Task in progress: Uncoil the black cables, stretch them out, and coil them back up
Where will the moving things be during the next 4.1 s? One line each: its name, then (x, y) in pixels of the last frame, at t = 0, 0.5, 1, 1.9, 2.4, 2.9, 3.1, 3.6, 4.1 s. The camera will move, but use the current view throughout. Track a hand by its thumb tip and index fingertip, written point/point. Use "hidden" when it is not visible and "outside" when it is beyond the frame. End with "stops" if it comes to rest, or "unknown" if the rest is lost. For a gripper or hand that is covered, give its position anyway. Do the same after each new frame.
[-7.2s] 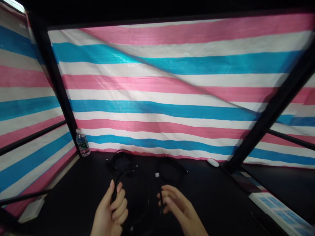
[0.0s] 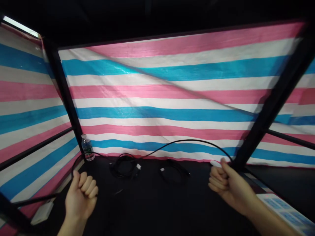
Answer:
black cable: (157, 151) (156, 158) (163, 160) (149, 169) (147, 166) (144, 162) (147, 162) (154, 161) (172, 154)
left hand: (78, 170)/(79, 188) (83, 186)/(90, 208) (74, 195)/(79, 219) (138, 158)/(140, 168) (129, 160)/(128, 170) (125, 157)/(123, 166) (134, 159)/(133, 166) (144, 169)/(144, 168) (142, 181)/(135, 185)
right hand: (218, 157)/(223, 180) (206, 168)/(208, 192) (223, 169)/(226, 191) (158, 168)/(154, 167) (159, 161)/(155, 163) (161, 172)/(154, 161) (159, 165)/(154, 164) (173, 158)/(167, 167) (196, 151)/(190, 161)

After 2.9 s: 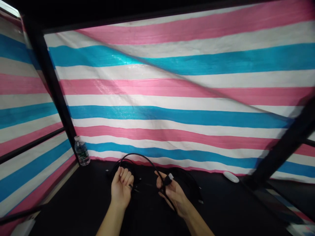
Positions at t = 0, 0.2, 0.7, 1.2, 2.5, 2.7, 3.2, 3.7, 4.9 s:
black cable: (144, 174) (148, 175) (158, 173) (181, 168) (166, 205) (166, 208) (161, 202) (163, 187) (166, 201)
left hand: (122, 167)/(120, 177) (133, 169)/(131, 179) (144, 184)/(145, 180) (142, 205)/(132, 206) (156, 188)/(155, 197) (154, 185)/(151, 198) (149, 180)/(145, 193) (149, 183)/(150, 190) (161, 202)/(149, 212)
right hand: (166, 190)/(157, 173) (164, 180)/(157, 176) (182, 172)/(174, 182) (213, 166)/(204, 178) (161, 184)/(162, 189) (165, 179)/(165, 189) (166, 181)/(166, 184) (176, 169)/(174, 179) (168, 189)/(171, 176)

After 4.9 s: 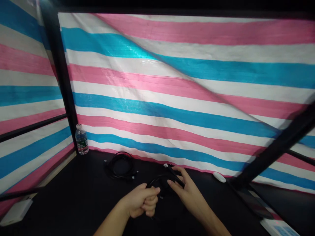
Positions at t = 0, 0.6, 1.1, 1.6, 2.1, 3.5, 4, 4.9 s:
black cable: (165, 190) (155, 186) (131, 174) (119, 165) (120, 166) stops
black cable: (175, 179) (175, 179) (175, 179) (175, 179) (175, 179) (158, 187) (157, 190) (157, 205)
left hand: (161, 191)/(147, 199) (146, 169)/(144, 175) (123, 167)/(122, 161) (112, 162)/(109, 157) (113, 161)/(115, 155) (147, 202)/(155, 202) (147, 190)/(147, 178) (143, 187)/(135, 193)
right hand: (167, 180)/(169, 170) (166, 176)/(171, 188) (145, 161)/(145, 159) (123, 156)/(125, 152) (127, 156)/(128, 151) (166, 185)/(164, 181) (169, 188)/(168, 185) (176, 193)/(167, 195)

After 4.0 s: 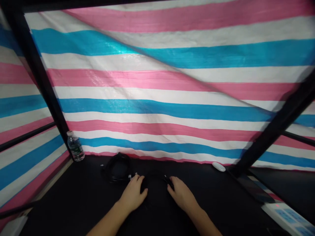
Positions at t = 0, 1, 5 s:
black cable: (157, 188) (154, 205) (164, 126)
left hand: (146, 190)/(146, 178) (138, 190)/(131, 196) (27, 181)/(12, 194)
right hand: (169, 185)/(168, 181) (172, 192)/(165, 193) unknown

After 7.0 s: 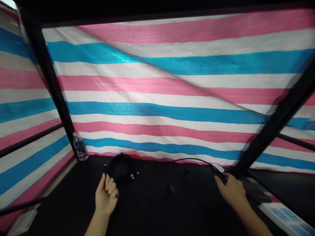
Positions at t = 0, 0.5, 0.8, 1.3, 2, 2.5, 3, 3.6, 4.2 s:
black cable: (165, 164) (150, 180) (150, 179) (150, 201) (151, 194) (150, 197) (138, 178) (150, 190) (150, 190)
left hand: (105, 174)/(104, 186) (118, 176)/(119, 184) (130, 164)/(137, 171) (152, 195)/(144, 198) (144, 182)/(144, 187) (140, 174)/(135, 188) (121, 168)/(121, 183) (141, 175)/(132, 186) (142, 175)/(134, 183)

